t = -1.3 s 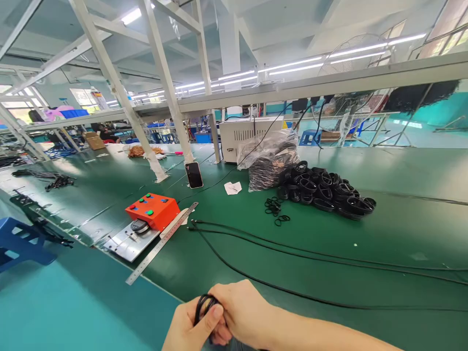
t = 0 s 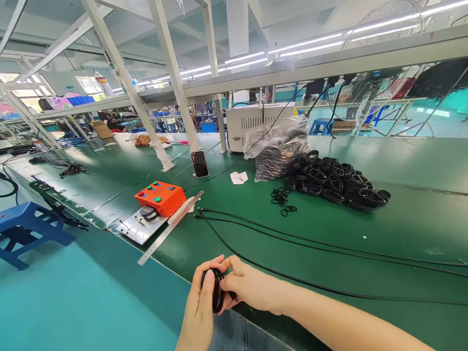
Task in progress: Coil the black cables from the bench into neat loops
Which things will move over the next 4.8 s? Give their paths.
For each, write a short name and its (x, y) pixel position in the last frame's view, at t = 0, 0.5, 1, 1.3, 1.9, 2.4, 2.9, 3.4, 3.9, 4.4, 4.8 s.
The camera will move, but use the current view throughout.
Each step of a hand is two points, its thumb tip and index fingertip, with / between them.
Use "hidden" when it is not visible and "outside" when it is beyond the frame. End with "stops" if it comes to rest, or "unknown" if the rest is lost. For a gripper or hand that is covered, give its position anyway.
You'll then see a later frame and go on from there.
black cable: (216, 291) (215, 288) (221, 288) (220, 300) (219, 298) (222, 281) (226, 273) (228, 248) (230, 242) (213, 241) (227, 249)
small black elastic band: hidden hidden hidden hidden hidden hidden hidden hidden (244, 232) (238, 253) (240, 253)
left hand: (211, 269)/(220, 267) (209, 270)/(219, 264) (225, 279)/(215, 254) (238, 312)/(210, 255) (226, 301)/(228, 299) (233, 294)/(230, 291) (231, 276)/(238, 272) (240, 241)/(235, 255) (245, 231)/(247, 234) (231, 231)/(234, 241) (245, 248)/(241, 259)
right hand: (221, 282)/(219, 274) (220, 280)/(229, 296) (228, 282)/(232, 282) (228, 287)/(228, 289) (232, 288)/(227, 287) (232, 276)/(225, 271) (236, 266)/(226, 255) (271, 221)/(265, 214) (245, 230)/(253, 234) (242, 254)/(240, 256) (242, 255)/(242, 240)

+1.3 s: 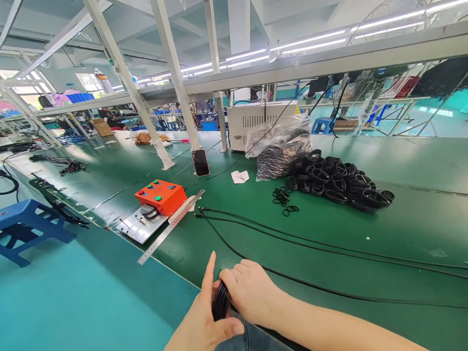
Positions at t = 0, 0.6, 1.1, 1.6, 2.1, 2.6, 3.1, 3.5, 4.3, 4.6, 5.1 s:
black cable: (221, 300) (220, 298) (222, 281) (227, 273) (229, 248) (231, 242) (214, 241) (228, 248) (223, 251) (221, 255) (224, 261)
small black elastic band: hidden hidden hidden hidden hidden (245, 232) (240, 253) (242, 253) (229, 257) (221, 270) hidden
left hand: (239, 313)/(211, 255) (227, 301)/(229, 299) (234, 294)/(231, 291) (232, 276)/(239, 272) (241, 241)/(236, 255) (247, 231)/(248, 234) (232, 231)/(235, 240) (246, 248)/(242, 259) (241, 250)/(236, 265) (241, 256)/(238, 252) (247, 266)/(235, 244)
right hand: (229, 287)/(229, 289) (233, 288)/(228, 287) (233, 276)/(226, 271) (237, 266)/(227, 255) (272, 221)/(266, 213) (247, 230)/(255, 234) (243, 254)/(242, 256) (243, 256)/(244, 240) (241, 260)/(242, 262) (233, 275)/(228, 284) (238, 259)/(230, 247)

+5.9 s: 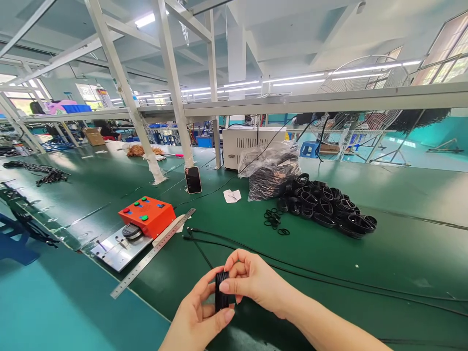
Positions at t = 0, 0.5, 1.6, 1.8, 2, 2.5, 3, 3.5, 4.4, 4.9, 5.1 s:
black cable: (222, 292) (222, 292) (224, 296) (222, 296) (217, 292) (213, 293) (208, 294) (214, 299) (219, 317) (218, 318) (217, 311)
small black elastic band: hidden hidden hidden hidden hidden hidden (220, 290) (220, 296) (220, 310) stops
left hand: (231, 303)/(222, 266) (229, 302)/(222, 266) (227, 312)/(226, 273) (230, 307)/(226, 270) (230, 298)/(223, 269) (227, 303)/(221, 272) (220, 308)/(217, 271) (231, 314)/(226, 275) (215, 304)/(228, 277) (217, 306)/(226, 280) (216, 305)/(219, 276)
right hand: (222, 280)/(230, 266) (223, 279)/(230, 267) (224, 289)/(229, 272) (222, 289)/(229, 269) (222, 277)/(231, 271) (223, 298)/(224, 302) (231, 293)/(227, 301) (214, 289)/(235, 295) (230, 311)/(224, 285) (224, 312)/(223, 329) (217, 316)/(227, 324)

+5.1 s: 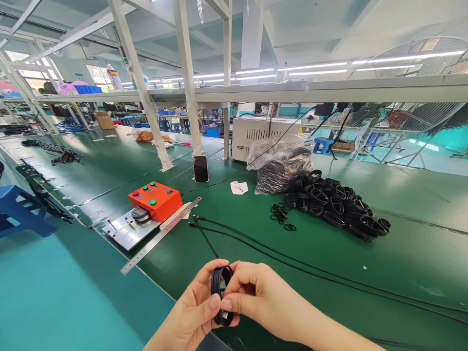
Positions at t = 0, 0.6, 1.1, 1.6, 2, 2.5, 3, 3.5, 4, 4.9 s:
black cable: (222, 295) (218, 303) (219, 299) (232, 281) (231, 277) (235, 273) (234, 272) (232, 272) (222, 270) (225, 281)
small black elastic band: (222, 295) (219, 296) (220, 293) hidden hidden hidden hidden hidden (230, 271) hidden
left hand: (221, 290)/(224, 263) (207, 295)/(222, 255) (211, 287)/(223, 257) (241, 295)/(228, 248) (238, 290)/(230, 248) (238, 287)/(237, 246) (241, 288)/(235, 247) (237, 287)/(230, 244) (235, 283)/(228, 249) (236, 297)/(232, 257)
right hand: (222, 300)/(231, 308) (232, 264)/(237, 273) (228, 264)/(235, 285) (229, 262)/(246, 276) (228, 269)/(246, 276) (227, 269)/(252, 274) (231, 260)/(250, 277) (230, 271)/(251, 276) (234, 272)/(239, 280) (225, 320)/(215, 256)

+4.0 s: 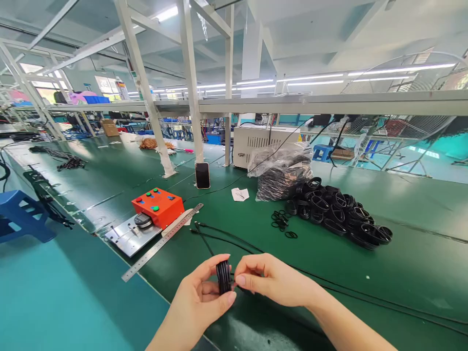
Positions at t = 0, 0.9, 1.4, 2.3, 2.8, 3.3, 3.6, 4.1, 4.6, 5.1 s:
black cable: (224, 278) (227, 288) (224, 290) (233, 307) (226, 285) (226, 283) (227, 288) (225, 283) (223, 298) (221, 299)
small black elastic band: (233, 279) hidden hidden hidden hidden hidden hidden hidden (230, 297) (221, 293)
left hand: (238, 291)/(230, 256) (238, 305)/(234, 265) (234, 310)/(235, 279) (243, 315)/(241, 292) (237, 301)/(227, 260) (240, 302)/(230, 261) (239, 307)/(233, 264) (239, 302)/(227, 259) (228, 313)/(227, 269) (214, 306)/(222, 261)
right hand: (236, 279)/(241, 288) (227, 329)/(218, 263) (239, 299)/(220, 258) (233, 289)/(215, 273) (230, 274)/(234, 286) (225, 285)/(242, 292) (224, 293)/(245, 293) (223, 282)/(239, 292) (239, 292)/(243, 295) (238, 264)/(236, 281)

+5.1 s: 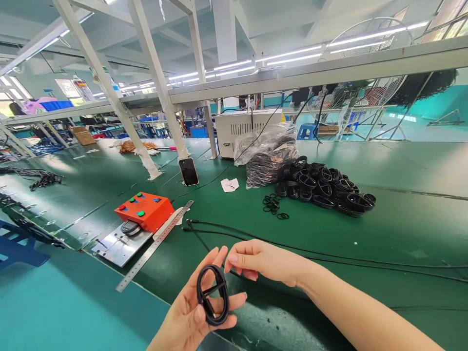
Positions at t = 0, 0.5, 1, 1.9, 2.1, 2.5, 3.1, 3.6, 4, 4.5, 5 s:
black cable: (214, 294) (243, 230) (261, 248) (265, 247) (260, 246) (255, 246) (257, 245) (258, 251) (258, 252) (263, 260) (262, 250)
small black elastic band: (213, 289) (244, 230) hidden hidden hidden (256, 243) (258, 246) (259, 249) (259, 250) hidden hidden
left hand: (205, 303)/(212, 256) (250, 245)/(245, 211) (266, 263)/(266, 226) (270, 259)/(270, 229) (263, 253)/(267, 228) (245, 224)/(268, 227) (251, 229)/(264, 228) (257, 235)/(267, 233) (258, 238)/(267, 233) (268, 272)/(278, 263) (271, 270)/(273, 250)
right hand: (227, 257)/(229, 273) (251, 221)/(257, 229) (269, 244)/(268, 249) (280, 231)/(274, 246) (287, 228)/(280, 237) (283, 232)/(281, 245) (262, 260)/(258, 251) (262, 261)/(278, 258) (261, 258)/(280, 257) (268, 251)/(261, 250) (272, 244)/(271, 244)

